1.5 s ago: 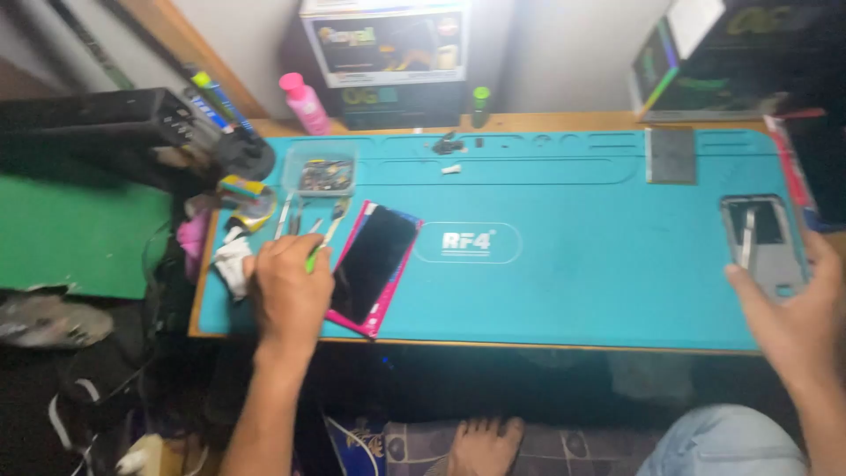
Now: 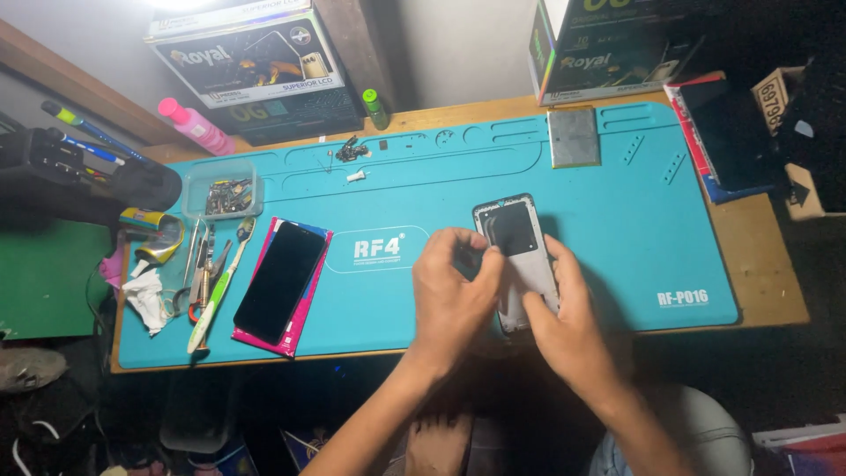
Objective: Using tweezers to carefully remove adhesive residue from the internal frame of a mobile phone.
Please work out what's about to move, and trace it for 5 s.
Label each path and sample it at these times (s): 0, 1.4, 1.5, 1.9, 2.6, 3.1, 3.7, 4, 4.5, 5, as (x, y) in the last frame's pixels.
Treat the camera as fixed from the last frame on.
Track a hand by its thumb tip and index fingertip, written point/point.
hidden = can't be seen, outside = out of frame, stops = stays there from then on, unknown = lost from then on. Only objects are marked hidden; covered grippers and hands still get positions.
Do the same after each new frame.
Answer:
silver phone frame with black rim: (517, 262) (475, 259) (475, 257) (477, 249) (475, 242) (476, 244) (476, 232) (484, 228) (491, 226) (491, 215)
metal tweezers: (490, 239) (408, 229) (409, 224) (409, 205) (402, 205) (397, 205) (412, 193) (414, 174) (406, 213) (411, 213)
left hand: (491, 250)/(482, 249) (414, 228)/(413, 231) (419, 220)/(417, 221) (429, 203)/(423, 191) (420, 205)/(417, 196) (411, 203)/(414, 202) (424, 182)/(433, 182) (416, 171)/(432, 170) (409, 216)/(419, 216) (414, 216)/(423, 217)
right hand: (525, 296)/(535, 236) (488, 257)/(490, 198) (486, 256)/(489, 197) (483, 247)/(480, 204) (483, 239)/(487, 201) (499, 226)/(497, 205) (502, 214)/(497, 201) (499, 224)/(501, 203) (510, 210)/(495, 185) (490, 243)/(478, 180)

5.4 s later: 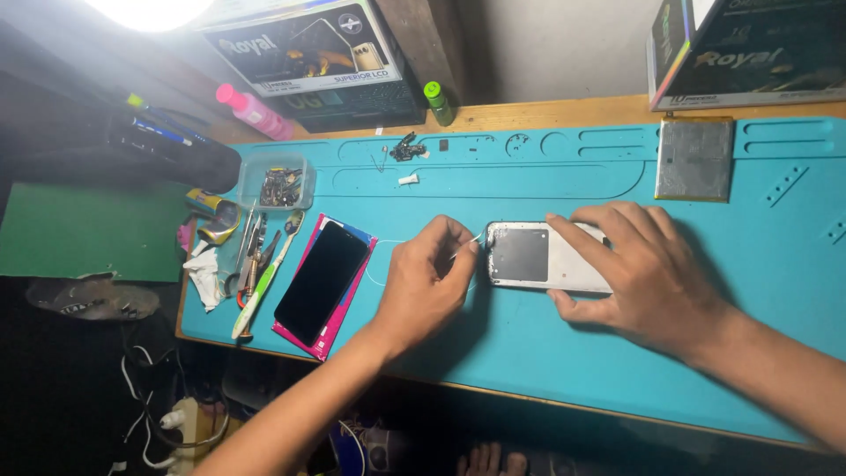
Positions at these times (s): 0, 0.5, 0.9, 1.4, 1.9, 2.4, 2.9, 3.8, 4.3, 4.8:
silver phone frame with black rim: (556, 257) (560, 261) (549, 266) (549, 265) (554, 299) (519, 472) (416, 473) (555, 280) (567, 294) (591, 324)
metal tweezers: (461, 250) (454, 263) (456, 262) (450, 263) (417, 234) outside outside (418, 312) (438, 297) (440, 305)
left hand: (471, 245)/(464, 258) (466, 257)/(461, 270) (465, 258)/(477, 249) (464, 255)/(477, 254) (424, 244)/(424, 236) outside outside (419, 322)/(440, 301) (437, 303)/(446, 290) (442, 307)/(446, 292)
right hand: (559, 289)/(552, 221) (553, 295)/(553, 224) (539, 299)/(551, 231) (533, 300)/(547, 231) (552, 331)/(565, 258) outside/(494, 442) outside/(374, 441) (559, 312)/(548, 256) (575, 331)/(565, 272) (594, 359)/(594, 289)

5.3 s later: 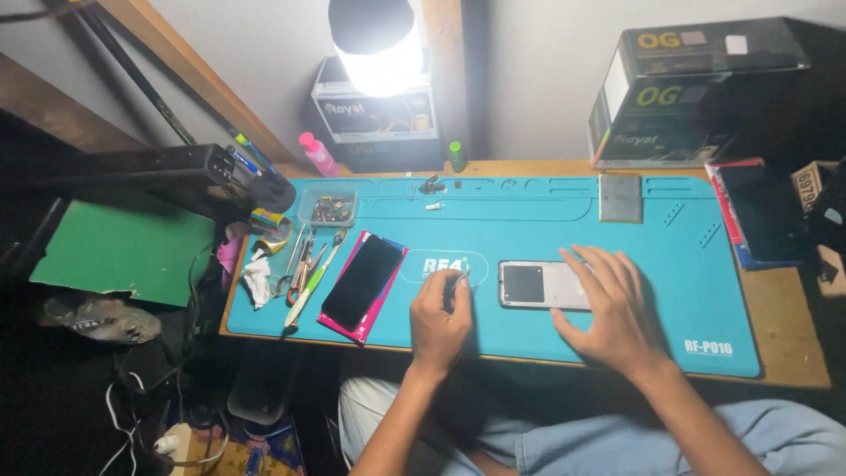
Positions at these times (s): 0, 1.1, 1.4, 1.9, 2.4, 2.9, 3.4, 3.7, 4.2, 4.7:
silver phone frame with black rim: (551, 286) (549, 273) (548, 267) stops
metal tweezers: (453, 284) (482, 282) (475, 274) (471, 270) (468, 273) (468, 272) (477, 269) (474, 271) (478, 266) (472, 270)
left hand: (461, 280)/(463, 278) (496, 282)/(488, 269) (480, 271)/(483, 268) (482, 269)/(476, 271) (480, 269)/(477, 269) (480, 266)/(474, 273) (482, 268)/(480, 270) stops
right hand: (552, 313)/(561, 257) (566, 264)/(581, 229) (566, 268)/(577, 226) (565, 265)/(573, 225) (564, 264)/(572, 225) (561, 263)/(572, 230) (561, 264)/(573, 225) stops

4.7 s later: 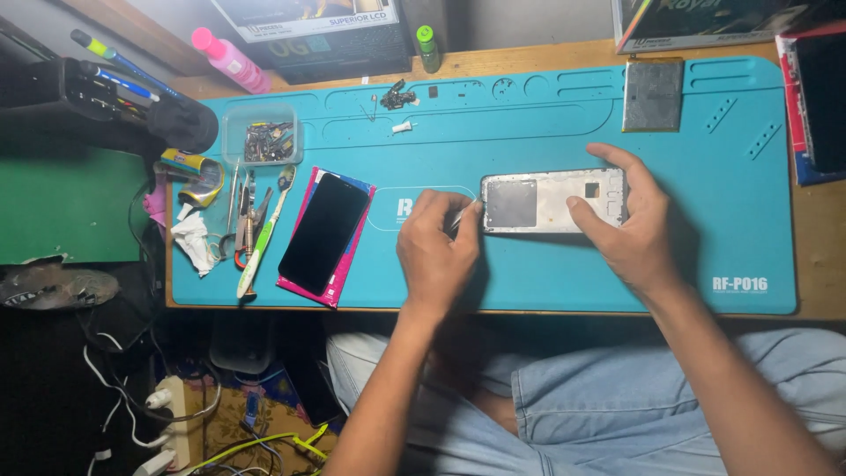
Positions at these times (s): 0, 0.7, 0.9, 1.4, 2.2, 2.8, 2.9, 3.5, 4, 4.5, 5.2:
metal tweezers: (460, 217) (453, 216) (453, 216) (455, 214) (454, 219) (454, 220) (452, 221) (465, 193) (439, 222) (426, 226) (459, 217)
left hand: (476, 207)/(471, 211) (468, 204)/(468, 206) (469, 204)/(467, 210) (470, 203)/(470, 208) (472, 208)/(471, 213) (472, 210)/(471, 215) (471, 209)/(468, 214) (470, 194)/(472, 200) (462, 210)/(469, 222) (451, 225)/(439, 217) (471, 217)/(464, 213)
right hand: (576, 201)/(594, 145) (579, 204)/(596, 147) (579, 204)/(595, 147) (579, 203)/(594, 147) (580, 199)/(595, 162) (580, 199)/(594, 165) (581, 200)/(595, 166) (577, 199)/(590, 178) (578, 194)/(589, 162) (578, 195)/(590, 163) (577, 190)/(594, 154)

